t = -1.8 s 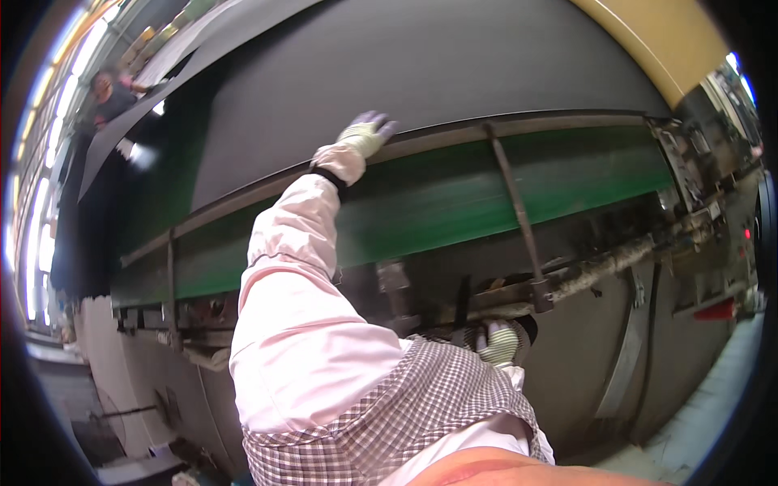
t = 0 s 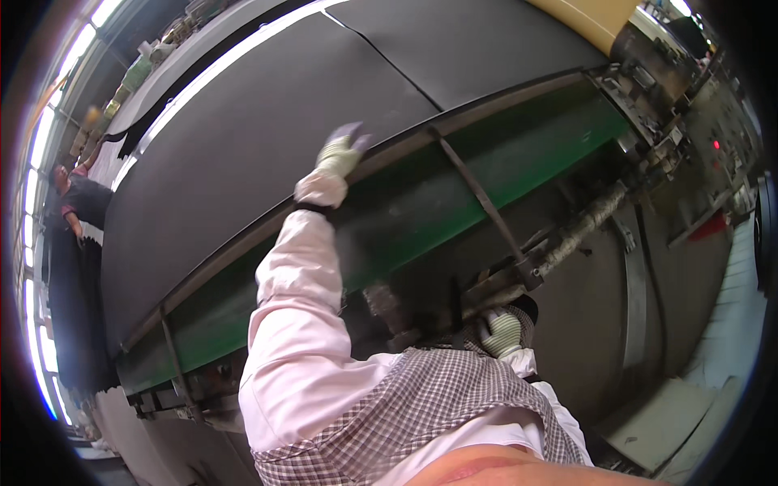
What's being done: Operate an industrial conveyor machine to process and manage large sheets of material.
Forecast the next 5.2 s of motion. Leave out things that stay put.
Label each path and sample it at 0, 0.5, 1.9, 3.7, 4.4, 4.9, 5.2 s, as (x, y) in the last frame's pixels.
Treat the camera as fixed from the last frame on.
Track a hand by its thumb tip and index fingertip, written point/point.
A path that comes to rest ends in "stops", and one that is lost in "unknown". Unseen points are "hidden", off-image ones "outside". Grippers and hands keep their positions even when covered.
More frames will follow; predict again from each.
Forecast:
large dark gray sheet: (249, 140) (272, 115) (429, 54) (571, 50) stops
large dark gray sheet: hidden hidden (191, 61) (212, 177) (266, 119) (299, 103) (328, 89)
left hand: (360, 142)/(351, 128) (283, 189)/(276, 180) (518, 102)/(496, 83) (335, 159)/(314, 161) (245, 205)/(241, 204) (342, 169)/(324, 156) (399, 143)/(377, 130)

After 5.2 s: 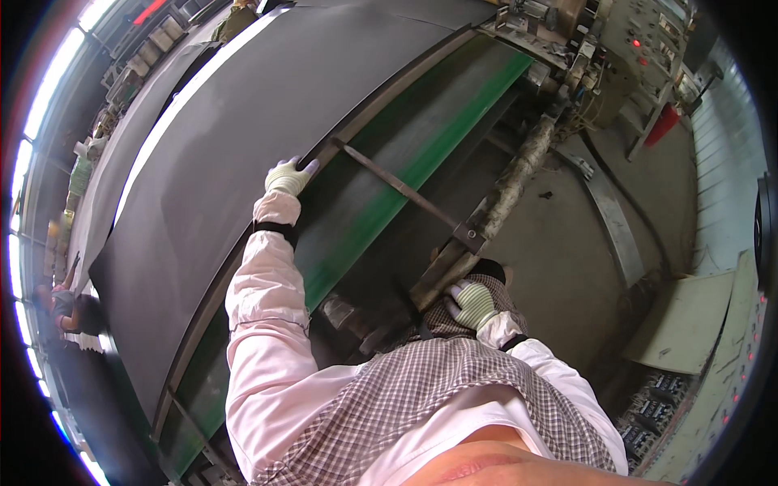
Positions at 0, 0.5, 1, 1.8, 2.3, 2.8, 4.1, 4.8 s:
large dark gray sheet: (237, 140) (279, 102) (267, 127) (261, 114) (289, 96) (289, 96) (289, 96) hidden
large dark gray sheet: hidden hidden (106, 211) (106, 211) (106, 211) (160, 251) (229, 160) (241, 145)
left hand: (316, 163)/(296, 158) (388, 97)/(368, 100) (362, 117)/(345, 111) (260, 199)/(252, 196) (262, 156)/(237, 142) (222, 238)/(209, 242) (248, 224)/(238, 225) (360, 122)/(339, 125)
right hand: (447, 302)/(451, 292) (448, 304)/(449, 294) (451, 302)/(452, 293) (453, 290)/(457, 284) (459, 291)/(462, 283) (460, 295)/(461, 286) (449, 296)/(453, 291) (454, 299)/(455, 291)

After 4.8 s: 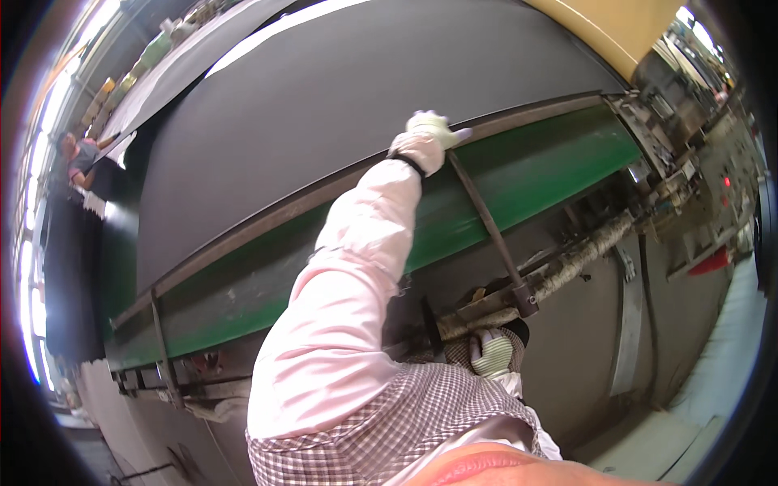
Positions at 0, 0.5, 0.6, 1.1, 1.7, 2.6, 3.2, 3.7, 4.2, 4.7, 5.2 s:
large dark gray sheet: (340, 97) (342, 103) (348, 97) (379, 80) (423, 87) (423, 87) (423, 87) hidden hidden hidden hidden
large dark gray sheet: (182, 67) (182, 67) (182, 67) (182, 67) (182, 67) (272, 132) (279, 121) (331, 87) (351, 102) (335, 112) (368, 90)
left hand: (469, 134)/(443, 125) (368, 147)/(363, 137) (307, 168)/(299, 159) (303, 176)/(298, 169) (260, 178)/(244, 165) (363, 150)/(354, 132) (282, 193)/(274, 190) (388, 156)/(370, 151) (482, 129)/(458, 118) (302, 170)/(293, 162) (322, 169)/(314, 166)

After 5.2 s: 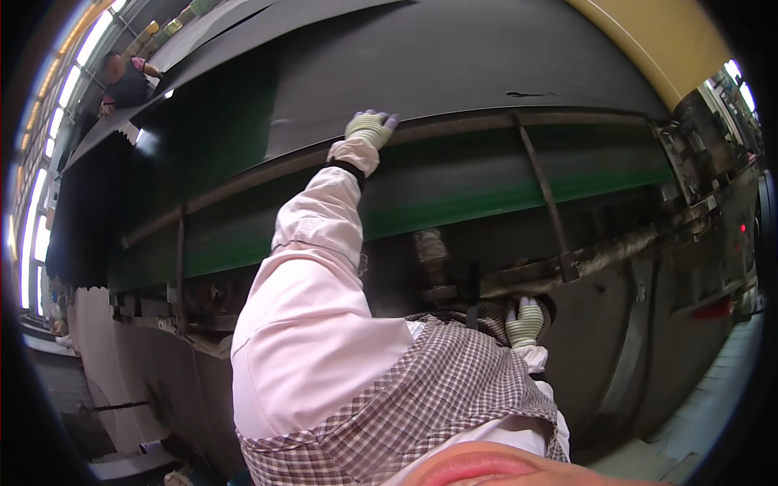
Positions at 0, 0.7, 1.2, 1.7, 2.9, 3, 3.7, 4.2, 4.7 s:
large dark gray sheet: (450, 61) (503, 66) (503, 66) (503, 66) hidden hidden hidden hidden hidden
large dark gray sheet: (225, 49) (239, 106) (342, 74) (367, 69) (493, 63) (483, 59) (410, 60) (434, 58) (589, 42)
left hand: (395, 119)/(386, 117) (329, 117)/(311, 104) (406, 116)/(398, 111) (294, 135)/(282, 131) (527, 114)/(503, 110) (540, 117)/(516, 110) (321, 130)/(307, 126) (417, 116)/(408, 111) (439, 130)/(429, 105)

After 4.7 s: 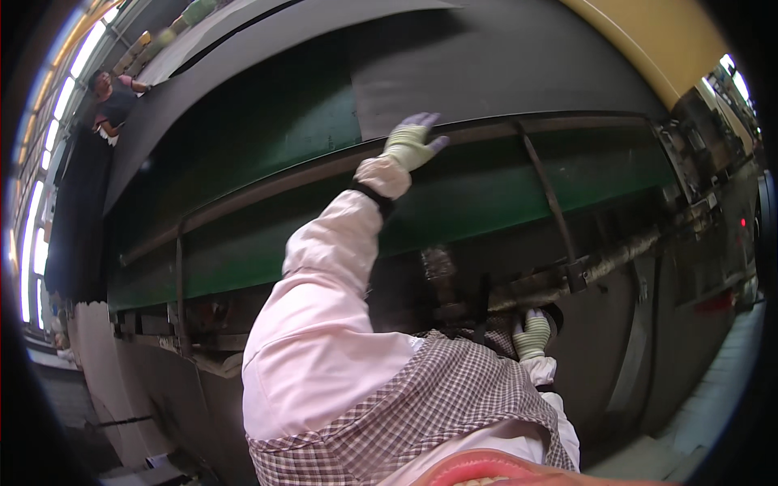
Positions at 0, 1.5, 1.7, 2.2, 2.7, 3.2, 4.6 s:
large dark gray sheet: (231, 61) (340, 81) (352, 77) (400, 69) (442, 70) (422, 67) (422, 67)
left hand: (444, 140)/(434, 114) (312, 136)/(293, 131) (339, 145)/(324, 147) (448, 131)/(424, 127) (533, 129)/(508, 116) (418, 122)/(408, 114) (338, 115)/(321, 94)

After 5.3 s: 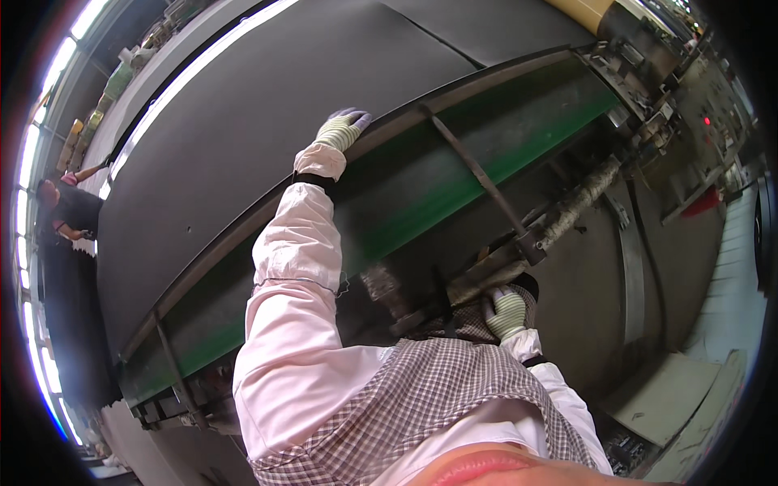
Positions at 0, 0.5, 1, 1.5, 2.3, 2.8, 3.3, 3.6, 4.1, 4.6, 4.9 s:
large dark gray sheet: (255, 115) (288, 100) (340, 70) (333, 75) (346, 86) (377, 68) stops
large dark gray sheet: hidden hidden hidden hidden (143, 138) (148, 204) (184, 181) (222, 148) (253, 116) (290, 86) (312, 79)
left hand: (368, 122)/(362, 113) (239, 191)/(234, 192) (340, 146)/(322, 137) (433, 107)/(410, 96) (278, 169)/(268, 168) (280, 165)/(261, 148) (272, 174)/(265, 169) (334, 133)/(329, 126) (228, 199)/(223, 200) (325, 152)/(309, 149) (386, 123)/(363, 122)

